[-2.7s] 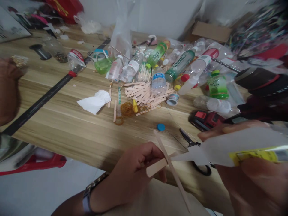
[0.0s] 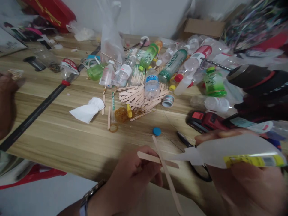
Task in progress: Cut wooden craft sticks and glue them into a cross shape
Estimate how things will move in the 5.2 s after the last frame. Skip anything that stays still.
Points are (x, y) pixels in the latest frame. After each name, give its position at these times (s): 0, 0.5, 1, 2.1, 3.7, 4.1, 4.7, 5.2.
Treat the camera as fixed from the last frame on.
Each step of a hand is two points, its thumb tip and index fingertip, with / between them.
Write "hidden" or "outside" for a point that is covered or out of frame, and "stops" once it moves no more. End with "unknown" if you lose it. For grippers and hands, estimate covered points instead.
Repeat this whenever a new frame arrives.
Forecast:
white glue bottle with yellow label: (233, 152) (224, 151) (224, 155) (237, 172) hidden (220, 161) (221, 162) (220, 168)
wooden craft stick cross: (163, 162) (161, 161) (160, 162) (159, 165) (162, 169) (162, 172) (161, 177) (163, 183)
left hand: (162, 161)/(159, 175) (160, 160)/(158, 171) (160, 161)/(160, 171) (160, 168)/(158, 176) (160, 167)/(160, 183) (161, 169)/(158, 184) (155, 180)/(161, 189) (157, 181)/(159, 198)
right hand: (227, 159)/(222, 137) (219, 158)/(216, 137) (220, 159)/(217, 138) (234, 183)/(226, 147) unknown

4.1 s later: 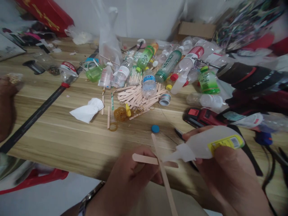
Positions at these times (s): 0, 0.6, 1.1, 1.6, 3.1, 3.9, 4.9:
white glue bottle with yellow label: (208, 144) (209, 145) (208, 149) (220, 155) (181, 148) (179, 108) (179, 108)
wooden craft stick cross: (160, 163) (160, 168) (161, 172) (161, 177) (135, 143) (160, 144) hidden
left hand: (159, 159)/(156, 174) (154, 171)/(159, 178) (155, 171)/(158, 187) (152, 175)/(155, 189) (134, 145)/(131, 152) (159, 146)/(158, 151) (139, 97)/(136, 104)
right hand: (214, 144)/(197, 138) (219, 144)/(198, 136) (215, 145)/(195, 135) (227, 155)/(205, 138) (183, 150)/(176, 140) unknown

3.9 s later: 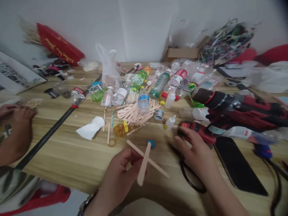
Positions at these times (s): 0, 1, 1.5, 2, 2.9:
thin wooden skewer: hidden (143, 145) (158, 138) (148, 132) (145, 131)
left hand: (145, 160)/(144, 164) (127, 120)/(126, 125) (153, 147)/(156, 143) unknown

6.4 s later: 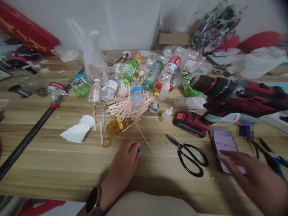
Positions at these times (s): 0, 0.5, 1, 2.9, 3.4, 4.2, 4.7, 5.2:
blue bottle cap: (140, 149) (149, 160) hidden (133, 201) (144, 177) (153, 155) stops
black smartphone: (228, 151) (221, 147) stops
black scissors: (186, 153) (191, 155) (171, 150) (159, 155) (187, 159) (165, 154) (161, 154) (160, 154)
left hand: (137, 151)/(141, 145) (147, 157)/(152, 162) (171, 160)/(171, 170) (138, 183)/(142, 180) (153, 156)/(158, 158) (152, 157)/(155, 156) stops
right hand: (217, 156)/(216, 154) (203, 166)/(201, 160) (182, 163)/(179, 159) (155, 158)/(154, 167) (180, 164)/(188, 175) (170, 158)/(172, 160) (174, 155)/(166, 154) (173, 154)/(167, 155)

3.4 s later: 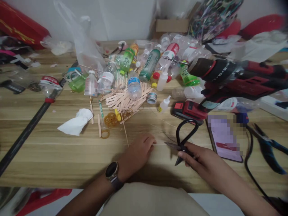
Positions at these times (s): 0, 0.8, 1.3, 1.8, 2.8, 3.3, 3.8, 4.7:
blue bottle cap: (142, 164) (152, 144) stops
black scissors: (184, 144) (164, 141) (160, 141) (160, 141) (151, 145) (152, 153) (153, 154) (155, 155)
left hand: (151, 145)/(156, 146) (150, 146)/(153, 145) (148, 145)/(153, 143) (149, 146)/(152, 144) (124, 147)/(123, 135) (112, 149)/(111, 138) (105, 149)/(105, 139) (104, 148)/(104, 139)
right hand: (177, 150)/(184, 160) (168, 145)/(170, 147) (171, 142)/(164, 142) (170, 142)/(165, 144) (165, 144)/(162, 148) (161, 147)/(161, 149) unknown

